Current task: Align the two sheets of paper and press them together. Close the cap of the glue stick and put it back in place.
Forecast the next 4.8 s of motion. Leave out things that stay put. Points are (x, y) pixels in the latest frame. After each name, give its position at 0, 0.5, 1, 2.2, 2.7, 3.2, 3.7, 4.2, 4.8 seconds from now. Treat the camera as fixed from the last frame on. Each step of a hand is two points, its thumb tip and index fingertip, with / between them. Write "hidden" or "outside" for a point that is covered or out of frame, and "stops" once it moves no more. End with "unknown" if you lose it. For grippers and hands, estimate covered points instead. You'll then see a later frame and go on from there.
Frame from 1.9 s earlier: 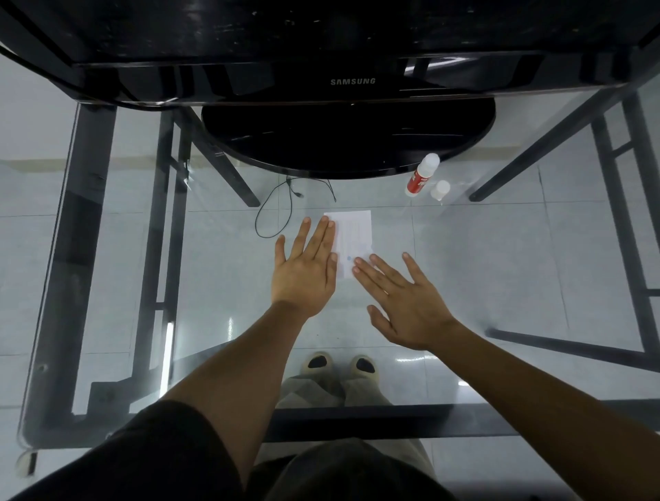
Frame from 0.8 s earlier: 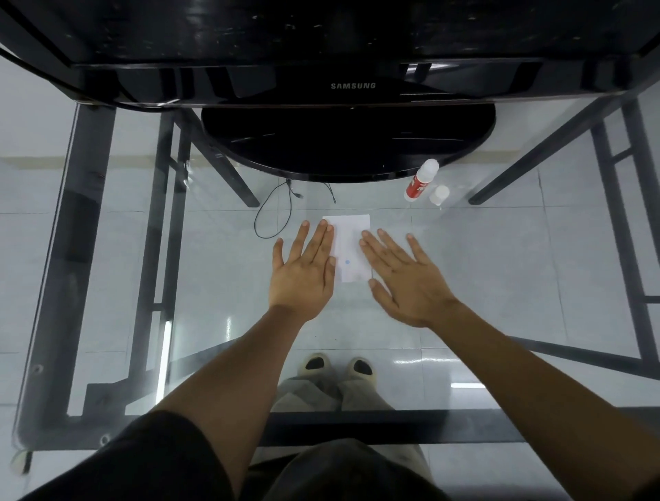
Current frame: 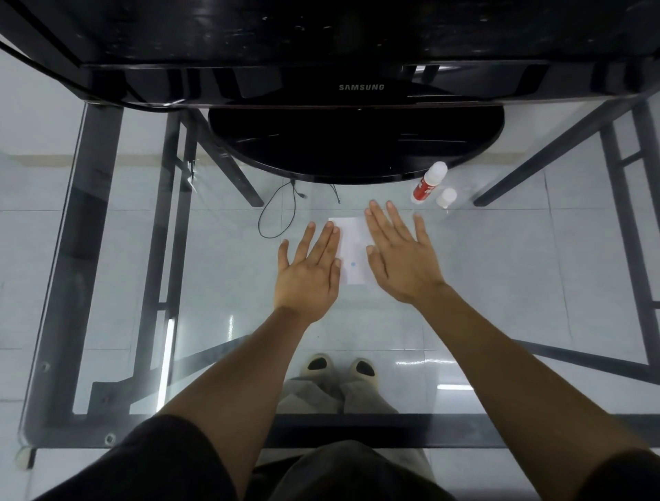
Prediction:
red and white glue stick: (429, 183) (429, 183) (429, 183) (429, 183) (426, 184) (396, 122) (381, 82) (388, 83) (416, 79)
left hand: (334, 258)/(331, 226) (335, 259)/(329, 226) (344, 245)/(342, 212) (375, 223)/(367, 192) (430, 194)/(413, 182) (388, 142)/(383, 115) (352, 108)/(320, 123) (321, 117)/(352, 134) (367, 123)/(368, 110)
right hand: (369, 248)/(369, 211) (363, 253)/(373, 217) (361, 253)/(372, 216) (413, 257)/(433, 225) (441, 272)/(470, 244) (449, 169)/(465, 142) (382, 43)/(360, 78) (417, 29)/(379, 66) (457, 25)/(422, 53)

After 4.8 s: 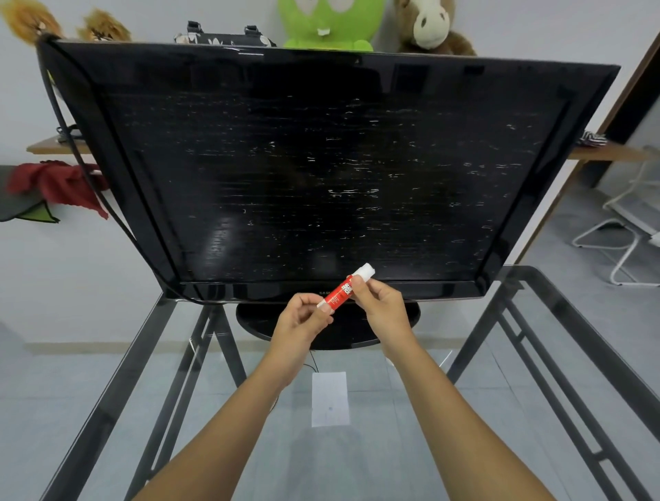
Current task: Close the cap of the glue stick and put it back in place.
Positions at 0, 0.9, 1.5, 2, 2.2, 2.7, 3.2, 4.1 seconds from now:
red and white glue stick: (342, 291) (342, 288) (341, 289) (339, 290) (338, 290) (339, 294) (343, 294) (340, 318)
left hand: (328, 304)/(328, 301) (318, 289)/(331, 307) (318, 294)/(331, 310) (322, 295)/(332, 305) (314, 291)/(328, 319) (320, 298)/(333, 316) (333, 305)/(330, 299) (335, 341)/(324, 318)
right hand: (351, 278)/(343, 284) (351, 276)/(342, 278) (350, 278)/(338, 278) (348, 279)/(337, 279) (345, 279)/(334, 280) (347, 282)/(335, 282) (350, 285)/(339, 291) (394, 364)/(403, 345)

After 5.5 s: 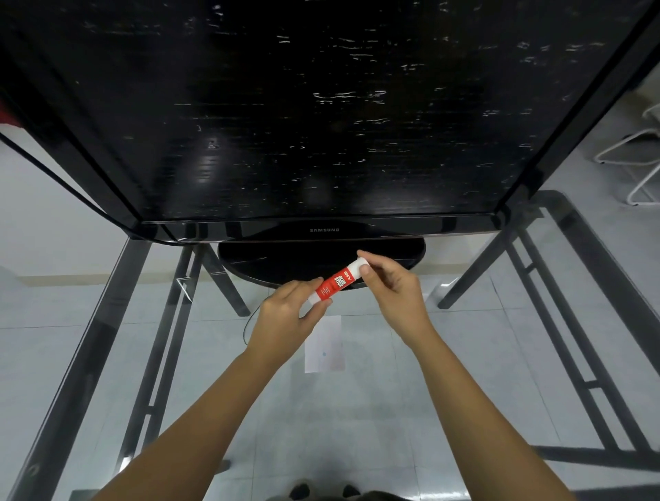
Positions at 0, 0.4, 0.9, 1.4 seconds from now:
red and white glue stick: (336, 283) (340, 286) (366, 300) (369, 307)
white glue stick cap: (360, 267) (362, 271) (374, 292) (370, 301)
left hand: (329, 308)/(318, 282) (333, 311)/(321, 287) (297, 324)/(285, 299) (290, 334)/(275, 309)
right hand: (361, 269)/(357, 251) (355, 277)/(365, 256) (360, 300)/(364, 297) (360, 311)/(365, 301)

